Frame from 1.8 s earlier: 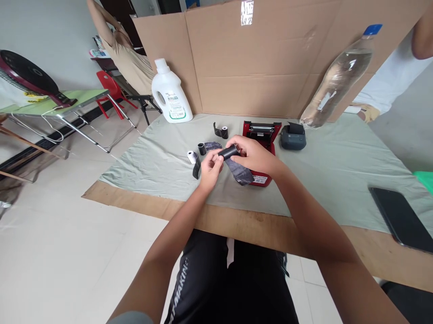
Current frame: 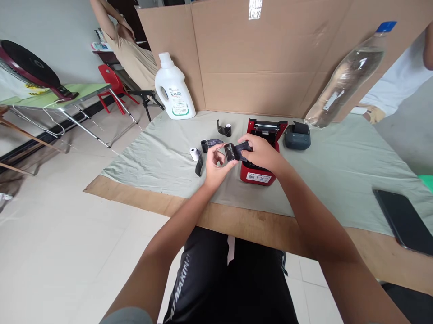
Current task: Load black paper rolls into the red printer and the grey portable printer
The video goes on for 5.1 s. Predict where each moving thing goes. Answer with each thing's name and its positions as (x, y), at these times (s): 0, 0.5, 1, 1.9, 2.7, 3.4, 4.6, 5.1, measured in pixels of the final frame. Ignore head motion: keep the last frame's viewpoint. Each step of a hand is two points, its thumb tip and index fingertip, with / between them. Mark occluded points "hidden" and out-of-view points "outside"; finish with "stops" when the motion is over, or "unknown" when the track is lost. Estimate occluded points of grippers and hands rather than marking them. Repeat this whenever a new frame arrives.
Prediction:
black paper roll: (230, 152) (229, 153) (227, 154) (216, 132) (219, 136) stops
black paper roll: (227, 131) (227, 131) (227, 131) hidden (231, 129) (255, 141) (262, 153) (262, 157)
left hand: (237, 161)/(223, 146) (238, 163)/(224, 143) (236, 164)/(230, 154) (238, 167)/(241, 166) (237, 165)/(240, 163) (234, 159)/(234, 157) (254, 177)/(260, 163) (256, 181)/(263, 167)
right hand: (244, 154)/(237, 146) (232, 154)/(228, 147) (228, 155)/(228, 151) (218, 137)/(217, 132) (222, 128)/(225, 126) (257, 144)/(263, 138) (263, 155)/(256, 152) (275, 142)/(275, 148)

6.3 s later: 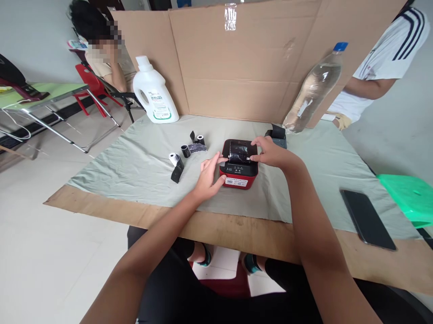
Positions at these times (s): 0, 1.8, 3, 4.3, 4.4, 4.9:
red printer: (239, 165) (242, 131) stops
grey portable printer: (277, 140) (275, 139) (257, 168) (251, 172) stops
left hand: (226, 175)/(220, 151) (237, 142)/(231, 129) (239, 180)/(236, 167) (237, 182)/(235, 166) (235, 183)/(235, 166) (236, 183)/(238, 168)
right hand: (251, 159)/(251, 148) (257, 136)/(265, 124) (248, 175)/(272, 160) (241, 183)/(267, 166) (238, 184)/(265, 167) (239, 185)/(264, 171)

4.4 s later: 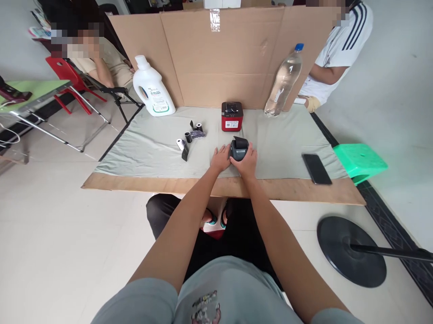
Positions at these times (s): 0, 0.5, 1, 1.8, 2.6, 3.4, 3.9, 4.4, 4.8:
grey portable printer: (239, 149) (241, 150) (247, 151) (242, 139) (242, 141) (241, 140) (242, 140) (242, 140) (242, 143)
left hand: (231, 157)/(230, 145) (232, 157)/(232, 147) (233, 157)/(233, 148) (231, 153)/(231, 145) (231, 150)/(235, 137) (230, 148)/(235, 138) (229, 148)/(235, 138) stops
right hand: (233, 157)/(251, 143) (234, 158)/(252, 146) (238, 158)/(256, 146) (235, 147)/(251, 133) (234, 148)/(253, 136) (234, 148)/(253, 136) (233, 148)/(250, 138) (235, 148)/(251, 135) (234, 151)/(252, 139)

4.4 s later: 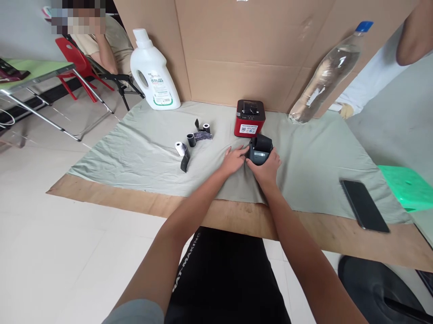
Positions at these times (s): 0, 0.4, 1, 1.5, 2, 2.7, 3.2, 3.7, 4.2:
grey portable printer: (260, 151) (259, 156) (261, 160) stops
black paper roll: hidden hidden (264, 152) (264, 152) (262, 152) (247, 143) (244, 139) (240, 141) (238, 139)
left hand: (242, 157)/(251, 148) (243, 160)/(252, 151) (247, 160)/(260, 145) (252, 159)/(258, 150) (249, 153)/(248, 141) (245, 144)/(242, 141) (242, 143)/(241, 137) (239, 139)/(238, 138) (240, 144)/(237, 137)
right hand: (248, 160)/(271, 146) (248, 164)/(272, 152) (287, 137)/(275, 134) (275, 143)/(270, 146) (265, 156)/(261, 154) (248, 145)/(247, 142) (245, 138)/(244, 138) (242, 139)/(241, 137) (243, 141)/(240, 134)

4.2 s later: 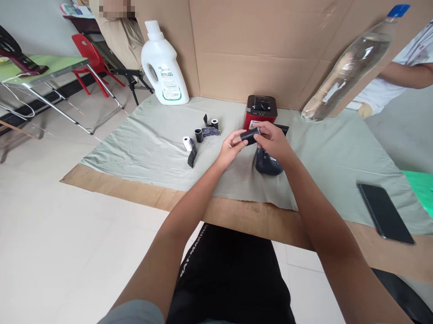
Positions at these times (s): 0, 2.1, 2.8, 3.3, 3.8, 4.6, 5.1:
grey portable printer: (269, 160) (269, 160) (269, 160) (270, 157) (270, 158) (270, 158) (285, 148)
black paper roll: (250, 135) (224, 122) stops
white roll with black paper tail: (187, 143) (266, 133) (273, 144) (270, 149) hidden hidden hidden
left hand: (250, 140)/(247, 133) (254, 145)/(254, 144) (262, 167)/(272, 159) (261, 167)/(273, 160) (262, 166)/(274, 159) (257, 155)/(259, 143) (262, 166)/(264, 154)
right hand: (254, 138)/(251, 130) (264, 137)/(267, 134) (277, 147)/(276, 143) (276, 144)/(273, 145) (275, 145)/(276, 144) (283, 156)/(289, 147) (274, 159)/(307, 141)

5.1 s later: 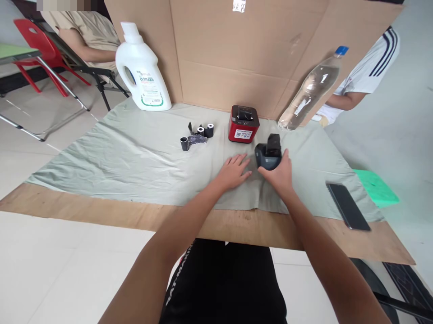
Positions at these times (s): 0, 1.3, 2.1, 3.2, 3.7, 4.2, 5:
red printer: (244, 124) (244, 129) (243, 156) (243, 154) (243, 155) (243, 154) (243, 150)
grey portable printer: (268, 155) (281, 140) stops
black paper roll: hidden hidden hidden (244, 149) (240, 154) (235, 136) (188, 162)
left hand: (249, 172)/(250, 161) (240, 142)/(235, 121) (226, 175)/(225, 154) (227, 154)/(228, 139) (242, 147)/(243, 148) (241, 145)/(241, 132) (198, 159)/(195, 152)
right hand: (259, 166)/(286, 148) (243, 142)/(255, 124) (241, 177)/(259, 153) (242, 177)/(258, 154) (243, 174)/(257, 153) (246, 173)/(257, 154) (211, 199)/(215, 194)

